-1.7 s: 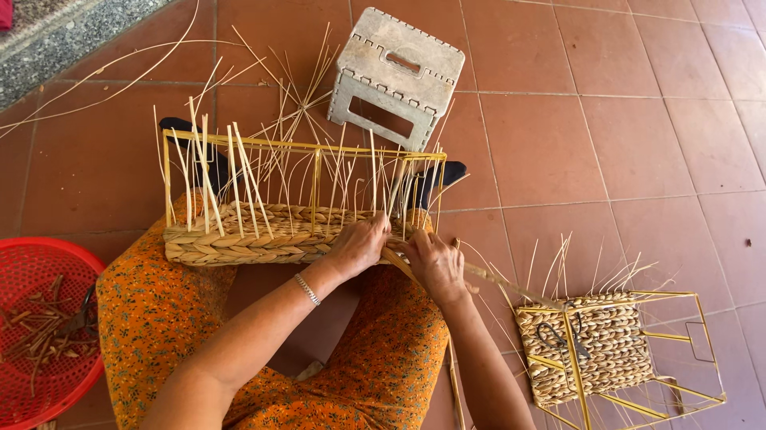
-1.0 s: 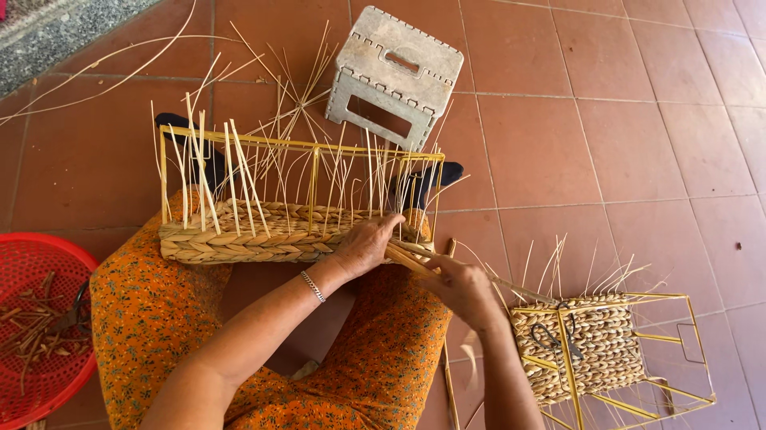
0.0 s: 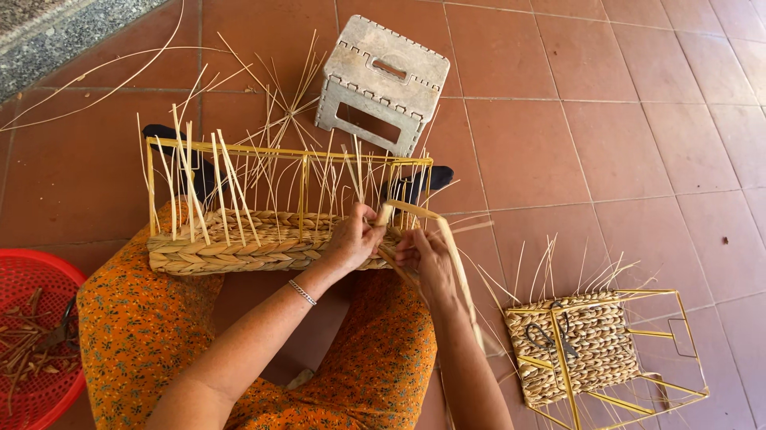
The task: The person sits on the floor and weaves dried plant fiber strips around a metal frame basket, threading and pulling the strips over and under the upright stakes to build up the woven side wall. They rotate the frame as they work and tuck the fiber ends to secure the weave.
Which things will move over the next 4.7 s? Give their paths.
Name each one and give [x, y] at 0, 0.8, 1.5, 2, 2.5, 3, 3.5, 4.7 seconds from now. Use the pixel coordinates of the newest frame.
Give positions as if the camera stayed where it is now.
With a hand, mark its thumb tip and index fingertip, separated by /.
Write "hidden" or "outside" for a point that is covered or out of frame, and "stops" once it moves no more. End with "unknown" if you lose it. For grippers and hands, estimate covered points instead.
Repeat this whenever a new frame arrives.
partly woven basket on yellow metal frame: [287, 215] [282, 217] [282, 217] [287, 216] [283, 216] [277, 214] [277, 215] [270, 215]
long dried fiber strip: [449, 239] [452, 303] [453, 279] [454, 261] [449, 302] [444, 346] [463, 291] [428, 267]
short dried fiber strip: [461, 228] [417, 292] [413, 294] [413, 273] [450, 174] [402, 151] [475, 205] [468, 262]
left hand: [383, 230]/[375, 222] [389, 238]/[385, 239] [391, 233]/[389, 227] [398, 243]/[405, 233] [400, 240]/[395, 238] [388, 233]/[386, 222] [399, 239]/[400, 234] [391, 233]/[405, 230]
right hand: [416, 233]/[405, 238] [465, 240]/[484, 221] [411, 248]/[422, 260] [419, 284]/[423, 269] [438, 233]/[442, 224] [413, 238]/[419, 221] [403, 249]/[406, 241] [434, 273]/[435, 280]

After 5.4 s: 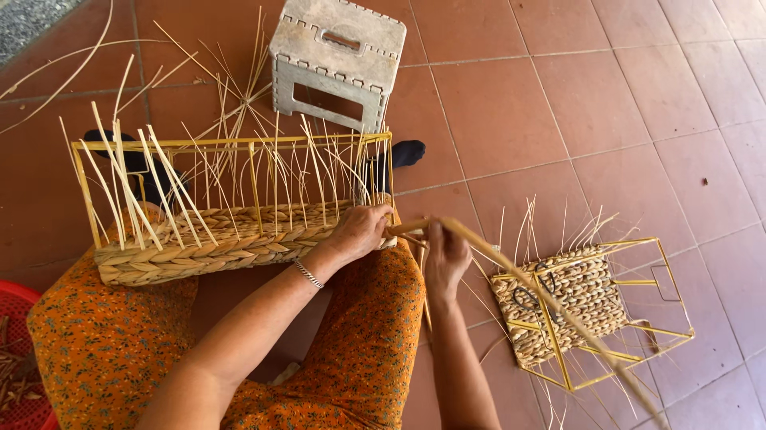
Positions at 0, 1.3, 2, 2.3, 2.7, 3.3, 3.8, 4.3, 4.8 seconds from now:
partly woven basket on yellow metal frame: [242, 211] [242, 212] [243, 212] [226, 190] [279, 133] [313, 172] [339, 186] [336, 188] [331, 188]
long dried fiber strip: [539, 293] [414, 164] [454, 242] [450, 218] [382, 156] [457, 232] [452, 234] [440, 260] [357, 248]
short dried fiber strip: [413, 240] [410, 242] [427, 256] [393, 260] [338, 267] [221, 282] [253, 286] [311, 218] [291, 210]
left hand: [388, 219]/[391, 214] [385, 224]/[383, 226] [391, 212]/[383, 224] [381, 177]/[367, 193] [277, 104]/[265, 127] [212, 208]/[214, 197] [226, 220]/[231, 216] [254, 241]/[249, 232] [239, 251]/[242, 235]
right hand: [435, 222]/[434, 219] [438, 195]/[432, 202] [490, 229]/[485, 230] [458, 208]/[450, 211] [436, 151]/[434, 146] [430, 217]/[429, 208] [457, 219]/[456, 221] [454, 265]/[452, 275] [355, 280]/[349, 269]

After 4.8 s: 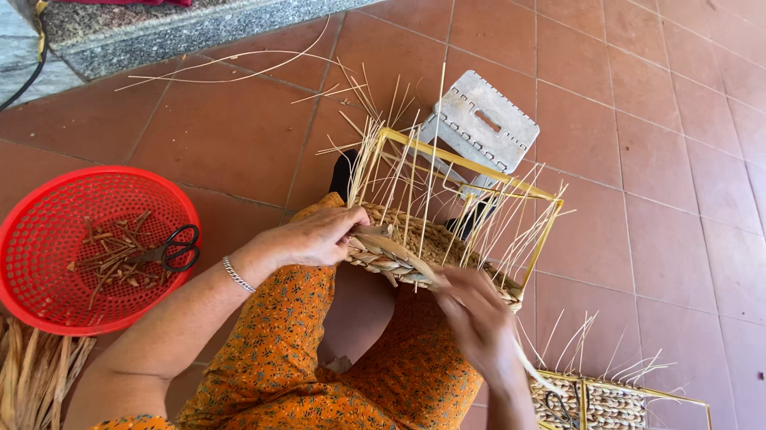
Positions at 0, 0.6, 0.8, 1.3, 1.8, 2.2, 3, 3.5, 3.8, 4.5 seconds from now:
partly woven basket on yellow metal frame: [445, 227] [450, 226] [449, 228] [449, 228] [446, 228] [427, 230] [367, 233] [436, 217] [448, 221] [448, 223]
long dried fiber strip: [443, 284] [405, 311] [392, 323] [400, 328] [397, 335] [379, 346] [303, 336] [388, 329] [394, 329] [399, 332]
short dried fiber strip: [405, 229] [392, 213] [390, 206] [448, 255] [420, 265] [400, 272] [331, 284] [387, 247] hidden hidden
long dried fiber strip: hidden hidden hidden hidden hidden hidden [480, 308] [438, 269] [467, 294] [473, 309]
left hand: [349, 243]/[359, 231] [360, 235]/[363, 221] [360, 234]/[360, 223] [372, 244]/[374, 238] [368, 242]/[363, 233] [353, 234]/[350, 232] [272, 248]/[285, 231] [356, 233]/[351, 232] [353, 246]/[348, 245] [374, 225]/[372, 191]
right hand: [444, 308]/[443, 297] [379, 239]/[385, 235] [378, 237]/[378, 229] [385, 242]/[378, 234] [383, 241]/[399, 248] [478, 291]/[478, 293] [476, 310]/[477, 309] [455, 281]/[462, 278] [390, 237]/[402, 239] [391, 255]/[400, 245]

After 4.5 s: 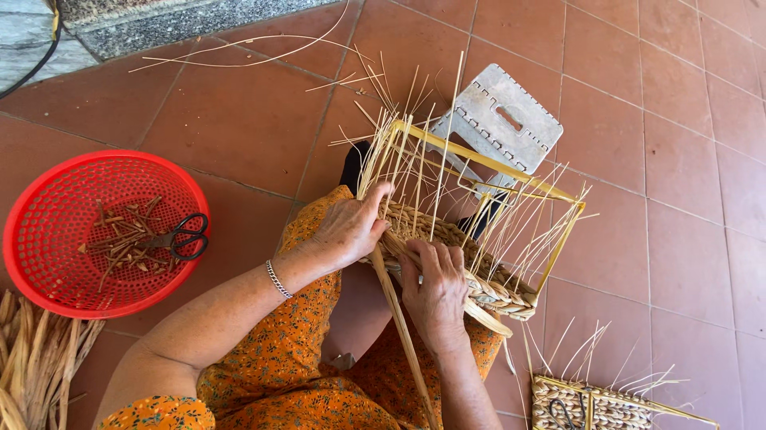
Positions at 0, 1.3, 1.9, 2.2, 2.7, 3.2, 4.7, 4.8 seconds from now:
long dried fiber strip: [403, 334] [437, 326] [418, 323] [430, 328] [416, 295] [458, 280] hidden hidden
long dried fiber strip: [481, 315] [482, 315] [419, 288] [429, 293] [484, 302] [553, 344] hidden hidden
left hand: [384, 223]/[384, 189] [395, 252]/[394, 239] [392, 237]/[378, 238] [400, 220]/[401, 208] [393, 226]/[400, 212] [388, 252]/[409, 236] [406, 254]/[404, 244] [412, 251]/[407, 243]
right hand: [400, 256]/[410, 247] [426, 227]/[422, 220] [408, 247]/[435, 259] [433, 275]/[442, 278] [413, 308]/[430, 299] [461, 283]/[468, 264] [444, 242]/[443, 233] [435, 245]/[440, 230]

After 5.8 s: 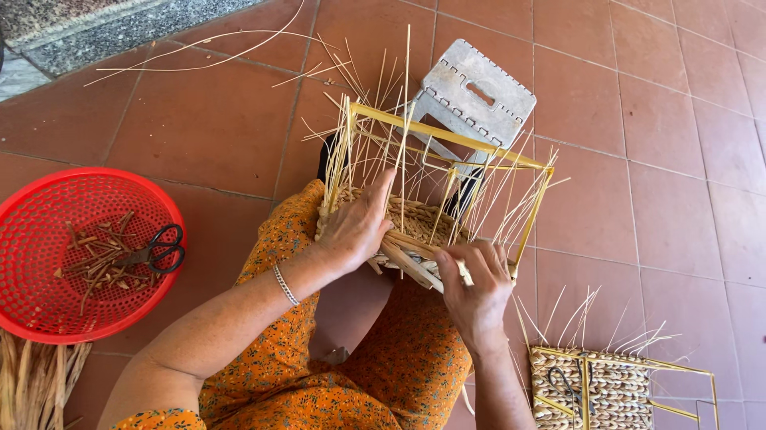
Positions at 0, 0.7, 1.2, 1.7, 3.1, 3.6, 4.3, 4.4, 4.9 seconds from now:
long dried fiber strip: [455, 269] [438, 256] [458, 276] [516, 245] hidden [511, 328] [586, 249] [574, 255] [568, 262]
left hand: [383, 217]/[390, 185] [411, 208]/[405, 206] [407, 220]/[407, 220] [402, 242]/[418, 210] [404, 251]/[402, 245] [404, 230]/[393, 233] [407, 230]/[396, 227] [407, 229]/[397, 225] [410, 228]/[401, 232]
right hand: [436, 254]/[445, 252] [409, 281]/[423, 269] [425, 274]/[429, 255] [436, 230]/[430, 217] [421, 242]/[429, 230] [415, 255]/[429, 258] [427, 254]/[434, 244] [426, 247]/[430, 239] [439, 249]/[440, 247]

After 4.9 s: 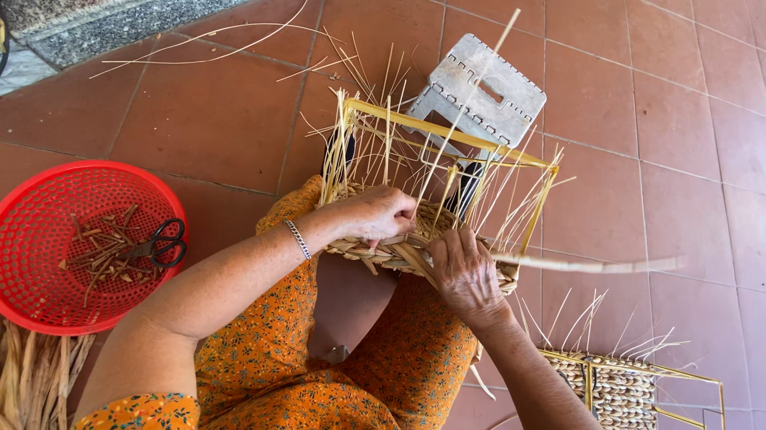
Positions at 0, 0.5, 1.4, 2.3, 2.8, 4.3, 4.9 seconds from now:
partly woven basket on yellow metal frame: [431, 203] [432, 208] [424, 204] [419, 200] [425, 197] [374, 182] [399, 185]
long dried fiber strip: [574, 265] [571, 295] [620, 255] [602, 183] [365, 142] [494, 241] [479, 288]
left hand: [413, 226]/[404, 230] [410, 234]/[405, 230] [422, 235]/[421, 228] [332, 177]/[320, 156] [326, 166]/[326, 171] [286, 127]/[285, 135] [415, 213]/[392, 223]
right hand: [442, 249]/[443, 246] [439, 262]/[444, 261] [492, 231]/[491, 227] [470, 235]/[468, 230] [471, 247]/[456, 259] [536, 320]/[517, 311] [476, 324]/[477, 317]

